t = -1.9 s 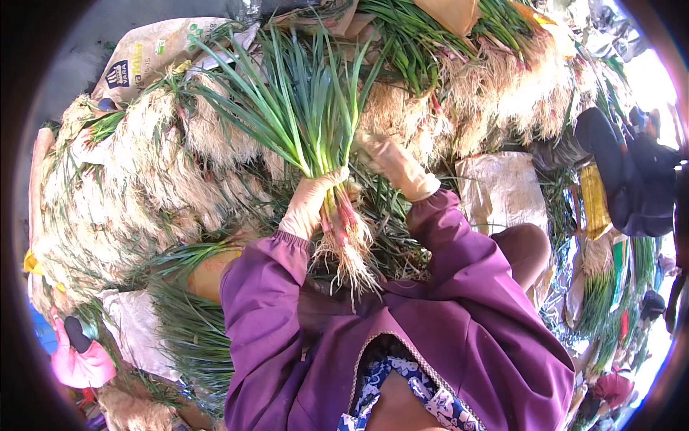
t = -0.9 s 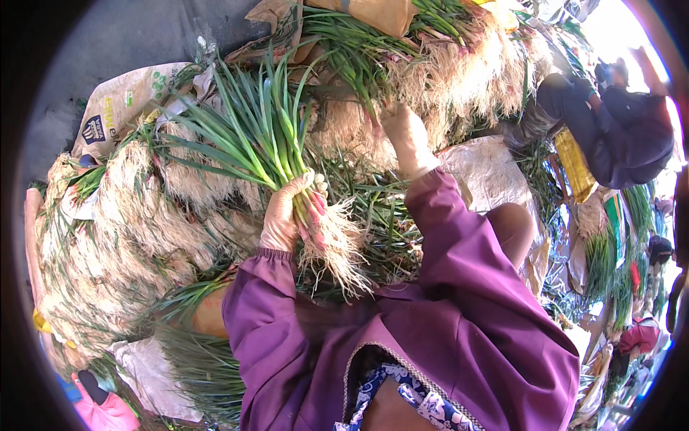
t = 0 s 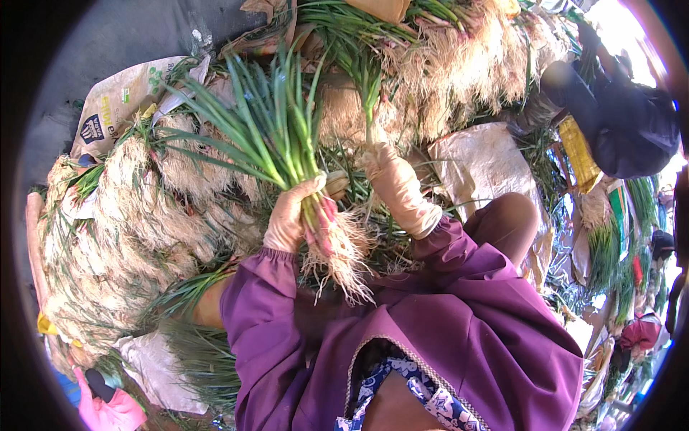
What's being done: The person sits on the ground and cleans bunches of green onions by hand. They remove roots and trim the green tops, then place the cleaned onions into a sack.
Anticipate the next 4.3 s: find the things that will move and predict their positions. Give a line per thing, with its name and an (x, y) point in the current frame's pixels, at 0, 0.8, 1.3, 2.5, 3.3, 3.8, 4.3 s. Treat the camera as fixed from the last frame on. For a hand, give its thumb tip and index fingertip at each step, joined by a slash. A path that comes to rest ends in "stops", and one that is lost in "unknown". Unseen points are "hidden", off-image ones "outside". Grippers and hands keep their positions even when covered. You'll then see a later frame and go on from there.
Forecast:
bunch of green onions: (293, 167) (313, 169) (238, 234) (249, 179) (277, 196) (266, 210) (274, 214)
single green onion: (370, 113) (347, 136) hidden hidden hidden hidden hidden
single green onion: hidden hidden hidden (355, 82) (296, 144) hidden hidden
single green onion: hidden hidden hidden hidden (327, 98) (334, 109) (296, 164)
left hand: (314, 173)/(326, 182) (333, 174)/(339, 182) (239, 256)/(257, 253) (267, 192)/(275, 171) (300, 203)/(315, 206) (271, 226)/(285, 216) (285, 231)/(305, 229)
right hand: (370, 160)/(372, 153) (345, 173)/(352, 160) (363, 215)/(368, 210) (359, 120)/(367, 117) (315, 170)/(318, 162) (342, 135)/(326, 143) (313, 227)/(312, 222)

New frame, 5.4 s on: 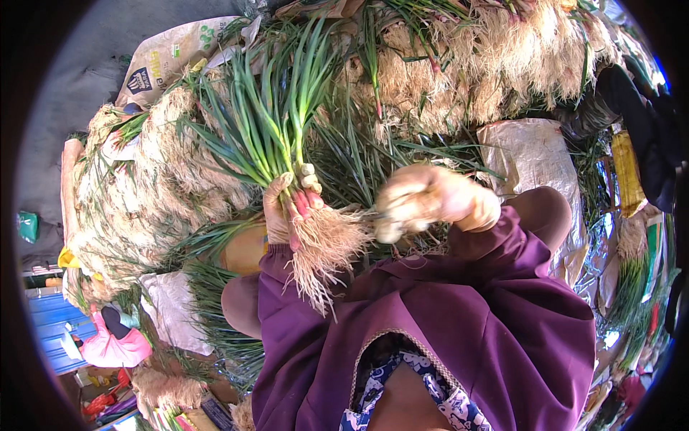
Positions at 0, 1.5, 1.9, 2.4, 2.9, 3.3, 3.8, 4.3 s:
bunch of green onions: (282, 162) (316, 145) (309, 149) (320, 159) (316, 152) (314, 157) (329, 121) (342, 132)
single green onion: (374, 75) (356, 130) (345, 134) hidden hidden hidden hidden hidden
single green onion: hidden hidden hidden hidden hidden (422, 41) (411, 59) (384, 83)
left hand: (282, 175)/(307, 163) (334, 162)/(349, 166) (330, 166)/(340, 159) (336, 179)/(351, 172) (324, 171)/(342, 175) (323, 177)/(347, 164) (336, 133)/(352, 129) (347, 140)/(370, 141)
right hand: (393, 211)/(388, 217) (370, 160)/(373, 159) (391, 145)/(395, 143) (348, 136)/(349, 137) (358, 118)/(350, 128) (395, 142)/(399, 141) (413, 104)/(414, 103) (382, 105)/(371, 115)

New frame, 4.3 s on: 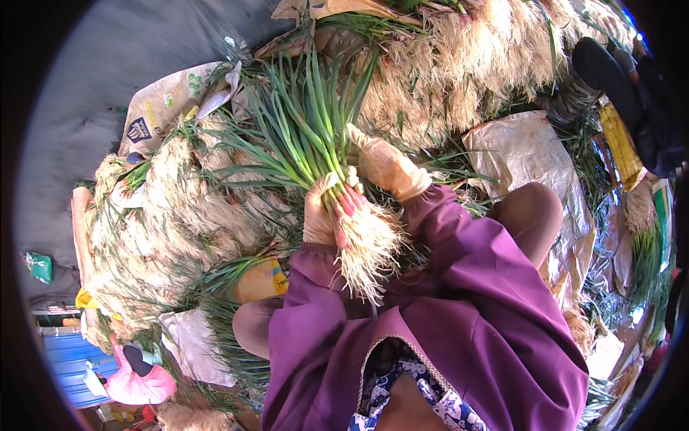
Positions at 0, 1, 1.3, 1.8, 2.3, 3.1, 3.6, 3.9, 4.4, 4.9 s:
bunch of green onions: (321, 167) (188, 182) (268, 160) (275, 175) (287, 183) (285, 166) (300, 149) (302, 165) (301, 168) (271, 175)
single green onion: hidden hidden (372, 46) (342, 109) (335, 136) hidden hidden hidden hidden hidden
single green onion: hidden hidden hidden hidden hidden (362, 70) (331, 110) (320, 136) hidden hidden
left hand: (325, 174)/(347, 171) (191, 196)/(210, 166) (277, 161)/(290, 157) (280, 181)/(296, 169) (293, 189)/(310, 179) (287, 171)/(312, 163) (309, 152)/(323, 147) (307, 171)/(329, 164) (308, 176)/(323, 173) (264, 177)/(295, 165)
right hand: (355, 135)/(348, 146) (408, 49)/(409, 34) (394, 75)/(395, 67) (359, 129)/(349, 135) (338, 170)/(334, 177) (364, 147)/(363, 144) (371, 142)/(371, 139) (355, 171)/(354, 171) (324, 134)/(319, 142) (324, 176)/(341, 175)

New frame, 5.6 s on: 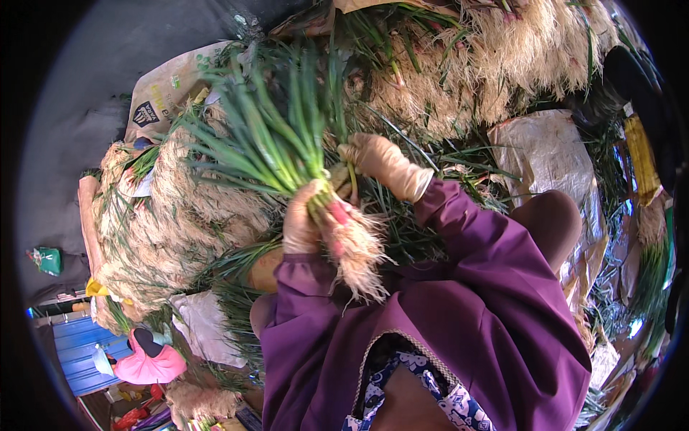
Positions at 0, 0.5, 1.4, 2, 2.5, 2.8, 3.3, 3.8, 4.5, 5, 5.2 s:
bunch of green onions: (301, 172) (314, 170) (315, 179) (280, 204) (108, 165) (97, 223) (218, 372) (312, 352) stops
small bunch of green onions: (245, 259) (245, 259) (245, 259) (245, 259) (245, 259) (245, 259) (245, 259) (245, 259) (245, 259) (257, 252) (261, 249)
left hand: (311, 181)/(325, 173) (320, 180)/(337, 181) (318, 186)/(339, 187) (273, 217)/(291, 186) (81, 159)/(86, 135) (68, 244)/(67, 228) (213, 367)/(216, 357) (311, 343)/(319, 337) (302, 326)/(284, 326) (311, 322)/(294, 324) (307, 321)/(288, 320)
right hand: (344, 149)/(346, 155) (349, 160)/(356, 167) (340, 165)/(345, 163) (366, 169)/(359, 141) (397, 189)/(385, 185) (336, 195)/(325, 179) (339, 216)/(337, 214) (404, 241)/(387, 234) (382, 223)/(369, 218) (282, 244)/(276, 236) (282, 242)/(281, 238)

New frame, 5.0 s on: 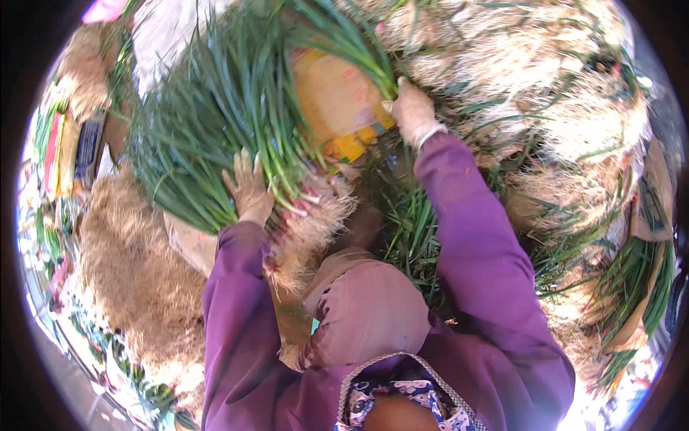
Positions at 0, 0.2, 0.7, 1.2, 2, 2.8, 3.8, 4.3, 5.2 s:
small bunch of green onions: (371, 65) (374, 69) (357, 65) (257, 175) hidden hidden hidden hidden hidden
large pile of cleaned green onions: (248, 135) (248, 135) (248, 135) (248, 135) (248, 135) (248, 135) (248, 135) (214, 169) (232, 154)
tan and green woven sack: (291, 135) (291, 135) (291, 135) (291, 135) (291, 135) (295, 134) (270, 141) (203, 162) (213, 146)
left hand: (273, 178)/(256, 153) (275, 177)/(261, 148) (201, 214)/(178, 213) (218, 205)/(203, 194) (237, 189)/(221, 171) (237, 163)/(224, 151) (217, 233)/(212, 228) (214, 186)/(226, 179) (218, 168)/(230, 165)
right hand: (390, 103)/(400, 88) (392, 99)/(396, 95) (351, 112)/(342, 101) (308, 194)/(313, 187) (318, 148)/(318, 145) (387, 71)/(388, 67) (377, 56)/(362, 47) (245, 212)/(244, 205) (284, 163)/(281, 157)

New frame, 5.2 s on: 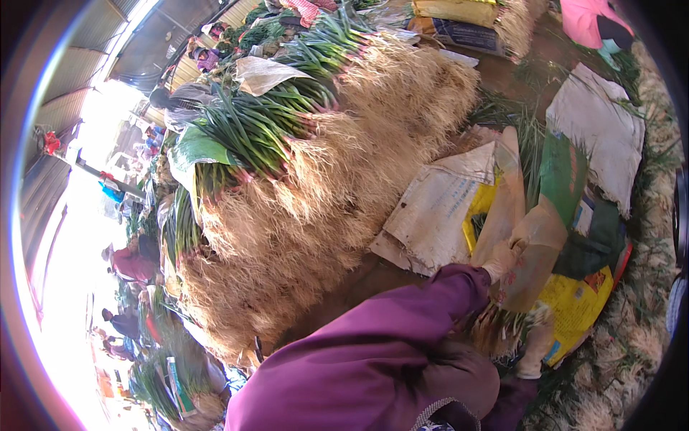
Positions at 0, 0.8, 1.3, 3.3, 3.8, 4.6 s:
large pile of cleaned green onions: (524, 242) (617, 340) (605, 222) (507, 204) (464, 118) (319, 58)
tan and green woven sack: (533, 226) (641, 345) (585, 226) (504, 183) (453, 104) (290, 48)
left hand: (524, 242)/(522, 247) (544, 430)/(555, 419) (569, 268)/(569, 270) (516, 223)/(515, 216) (554, 223)/(556, 228) (296, 41)/(286, 43)
right hand: (537, 308)/(536, 301) (553, 316)/(552, 304) (587, 249)/(577, 237) (516, 305)/(518, 293) (564, 304)/(568, 290) (438, 134)/(445, 136)

